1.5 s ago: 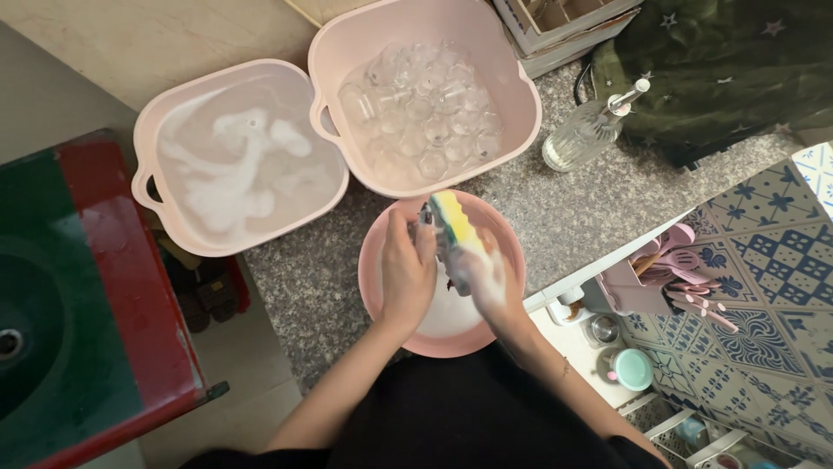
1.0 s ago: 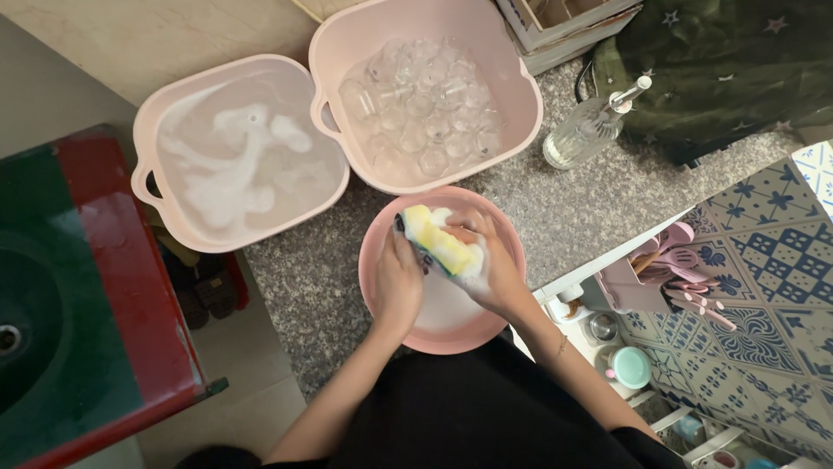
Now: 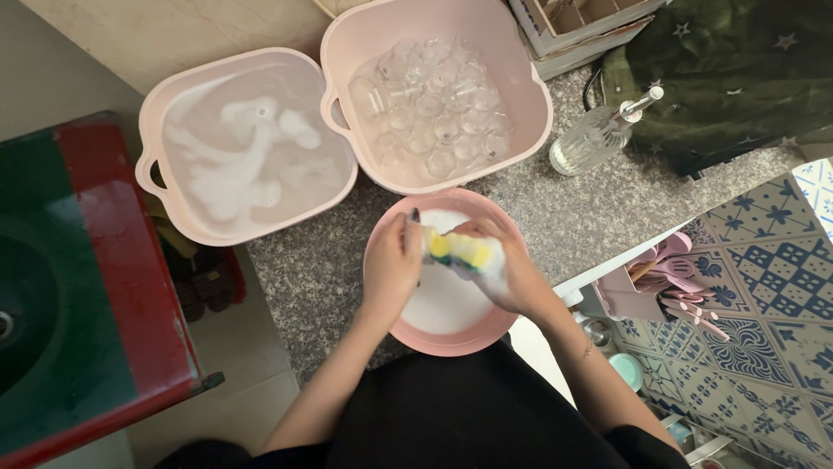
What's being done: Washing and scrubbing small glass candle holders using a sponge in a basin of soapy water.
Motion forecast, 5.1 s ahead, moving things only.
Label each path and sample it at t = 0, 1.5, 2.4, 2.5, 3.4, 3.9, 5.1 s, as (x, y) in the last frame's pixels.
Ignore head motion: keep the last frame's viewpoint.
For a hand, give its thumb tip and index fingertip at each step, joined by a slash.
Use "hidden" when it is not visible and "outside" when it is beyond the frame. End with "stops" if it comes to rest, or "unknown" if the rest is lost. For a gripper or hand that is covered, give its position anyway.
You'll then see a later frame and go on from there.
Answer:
yellow and green sponge: (461, 250) (453, 234) (451, 263) (461, 247) (481, 259) (477, 253) (470, 249)
small glass candle holder: (426, 244) (430, 253) (426, 254) (428, 254) (456, 252) (452, 257) (453, 249)
left hand: (412, 225)/(412, 224) (414, 208)/(421, 205) (417, 229)/(416, 234) (430, 224)/(426, 219) (442, 222)/(442, 233) (441, 220)/(432, 232) (449, 242)/(438, 232)
right hand: (456, 266)/(453, 238) (438, 254)/(434, 234) (443, 266)/(443, 243) (439, 260)/(442, 241) (462, 256)/(469, 241) (455, 260)/(460, 241) (450, 251)/(442, 243)

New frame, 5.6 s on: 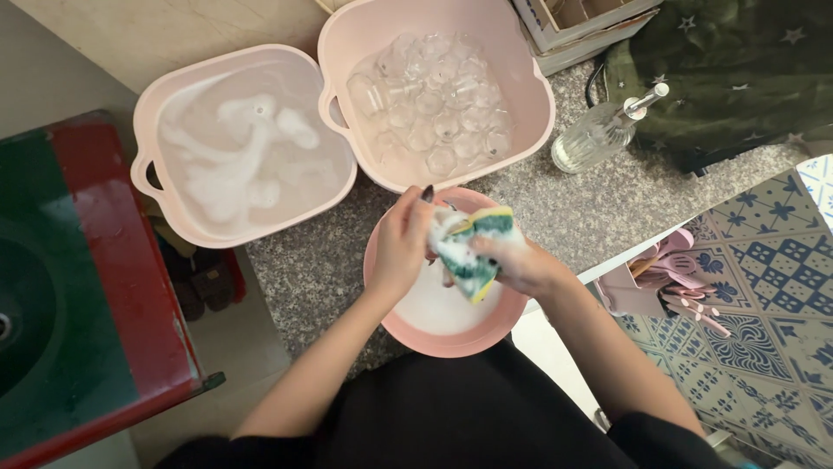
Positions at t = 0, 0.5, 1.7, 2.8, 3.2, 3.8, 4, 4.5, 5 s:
yellow and green sponge: (476, 250) (460, 233) (453, 227) (458, 224) (456, 223) (469, 226) (464, 232) (463, 229) (466, 235)
left hand: (430, 199)/(437, 213) (413, 210)/(433, 206) (423, 214)/(439, 207) (411, 203)/(424, 204) (419, 204)/(431, 208) (436, 208)/(440, 176) (432, 214)/(444, 193) (429, 222)/(444, 218) (441, 227)/(452, 202)
right hand: (470, 241)/(450, 215) (445, 250)/(464, 196) (450, 248)/(462, 186) (462, 227)/(447, 203) (448, 240)/(446, 199) (451, 234)/(445, 224) (458, 245)/(458, 230) (449, 247)/(443, 229) (439, 252)/(447, 228)

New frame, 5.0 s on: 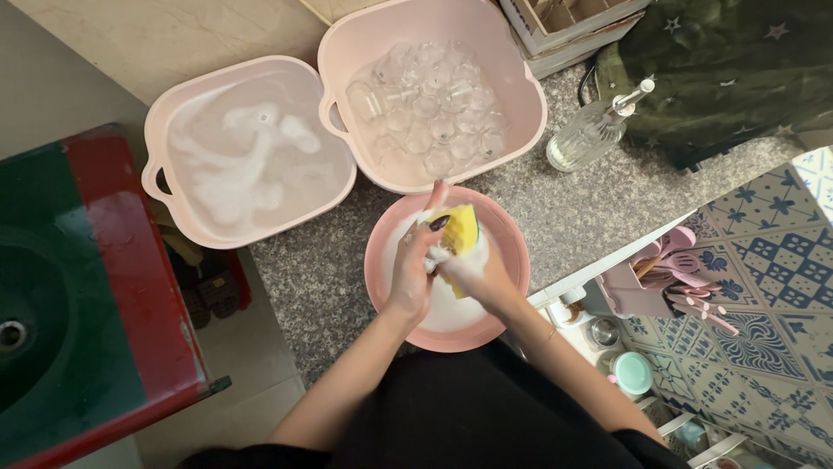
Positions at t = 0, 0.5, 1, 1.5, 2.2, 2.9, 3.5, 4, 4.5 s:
yellow and green sponge: (458, 237) (450, 240) (456, 235) (460, 245) (448, 244) (464, 234) (451, 231) (436, 225) (462, 241)
small glass candle holder: (437, 250) (432, 248) (437, 243) (440, 248) (428, 246) (405, 221) (423, 209) (415, 200) (432, 227)
left hand: (433, 230)/(443, 206) (424, 219)/(441, 213) (424, 218)/(448, 219) (433, 221)/(451, 216) (414, 235)/(433, 218) (369, 201)/(397, 189) (408, 195)/(428, 191) (391, 189)/(403, 168) (418, 200)/(428, 204)
right hand: (433, 255)/(440, 231) (434, 252)/(436, 236) (447, 244)/(448, 226) (440, 248)/(437, 239) (435, 252)/(427, 232) (463, 222)/(447, 226) (443, 242)/(439, 206) (419, 249)/(443, 181) (456, 230)/(454, 203)

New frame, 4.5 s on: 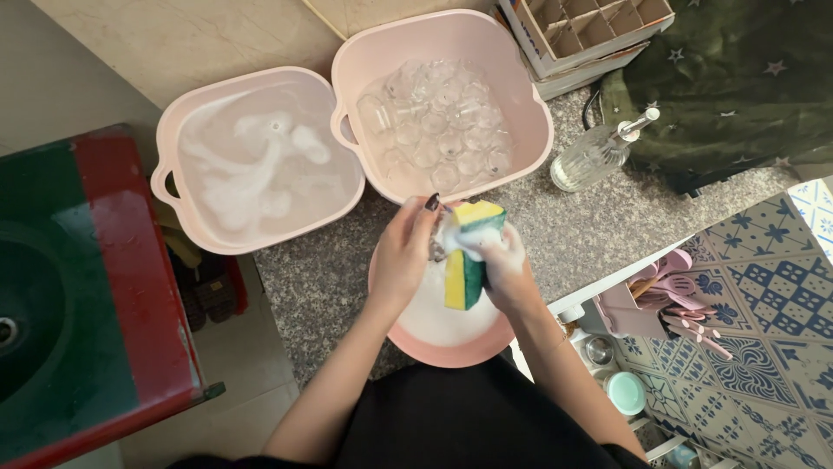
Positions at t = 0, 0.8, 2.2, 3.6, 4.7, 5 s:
yellow and green sponge: (470, 253) (461, 253) (461, 253) (476, 239) (470, 275) (489, 242)
small glass candle holder: (441, 237) (428, 237) (431, 237) (447, 245) (428, 253) (427, 253)
left hand: (429, 210)/(439, 214) (415, 207)/(429, 215) (411, 210)/(431, 233) (443, 221)/(455, 238) (425, 215)/(437, 229) (427, 226)/(437, 238)
right hand: (465, 241)/(464, 215) (469, 252)/(464, 221) (464, 239)/(461, 216) (473, 228)/(466, 212) (466, 266)/(458, 225) (485, 236)/(480, 216)

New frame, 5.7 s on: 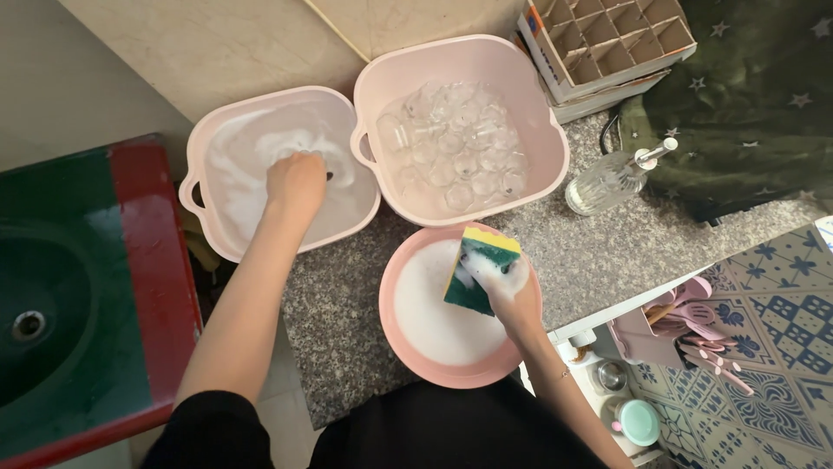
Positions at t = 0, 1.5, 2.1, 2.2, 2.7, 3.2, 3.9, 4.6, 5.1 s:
yellow and green sponge: (480, 268) (439, 301) (443, 289) (449, 279) (494, 249) (458, 260) (473, 263) (465, 261) (466, 272)
small glass candle holder: hidden (432, 150) (437, 122) (438, 119) (439, 212) (440, 243) (456, 246) (438, 227) (429, 250)
left hand: (312, 171)/(313, 173) (442, 117)/(449, 125) (444, 144)/(444, 113) (453, 144)/(456, 105) (427, 188)/(441, 187) (433, 229)/(443, 224) (442, 226)/(454, 219) (427, 201)/(445, 196) (417, 214)/(433, 226)
right hand: (468, 260)/(473, 233) (450, 320)/(444, 276) (451, 317)/(441, 263) (451, 310)/(445, 261) (494, 259)/(485, 236) (456, 277)/(455, 250) (460, 259)/(456, 246) (461, 267)/(454, 246) (449, 299)/(469, 248)

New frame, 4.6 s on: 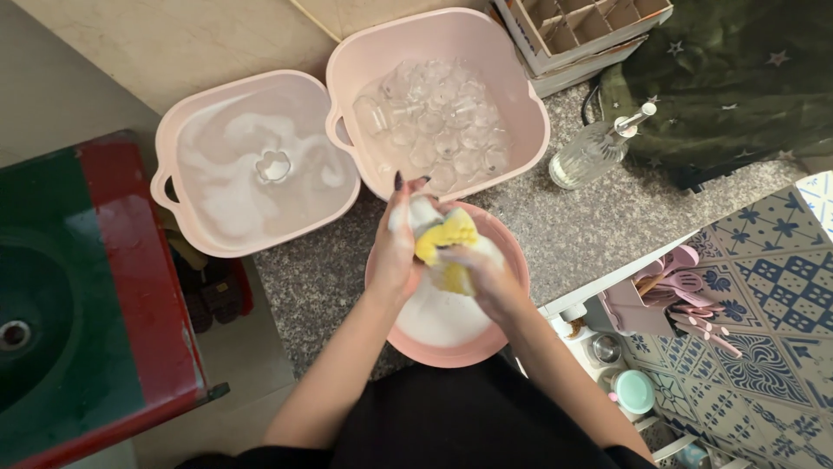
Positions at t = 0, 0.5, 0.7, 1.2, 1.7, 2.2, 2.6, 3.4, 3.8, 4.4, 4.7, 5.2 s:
yellow and green sponge: (449, 248) (451, 259) (441, 273) (436, 229) (450, 234) (452, 249) (468, 235) (471, 225) (451, 278) (452, 256) (438, 260) (448, 256)
small glass candle holder: (419, 215) (411, 239) (411, 238) (416, 243) (428, 242) (429, 240) (435, 238) (441, 251) (433, 254) stops
left hand: (405, 189)/(423, 183) (397, 203)/(414, 214) (386, 201)/(424, 219) (405, 214)/(429, 206) (409, 221)/(431, 217) (417, 220)/(450, 201) (420, 214)/(449, 199) (428, 222)/(448, 220) (433, 241)/(440, 220) (415, 223)/(442, 213) (420, 224)/(441, 207) (427, 222)/(450, 208)
right hand: (445, 254)/(437, 233) (436, 287)/(453, 235) (441, 300)/(440, 250) (431, 263)/(430, 222) (456, 255)/(455, 246) (461, 275)/(461, 261) (464, 260)/(465, 254) (469, 240)/(470, 222) (447, 299)/(451, 254) (440, 276)/(456, 229) (446, 278)/(451, 259) (458, 269)/(455, 257)

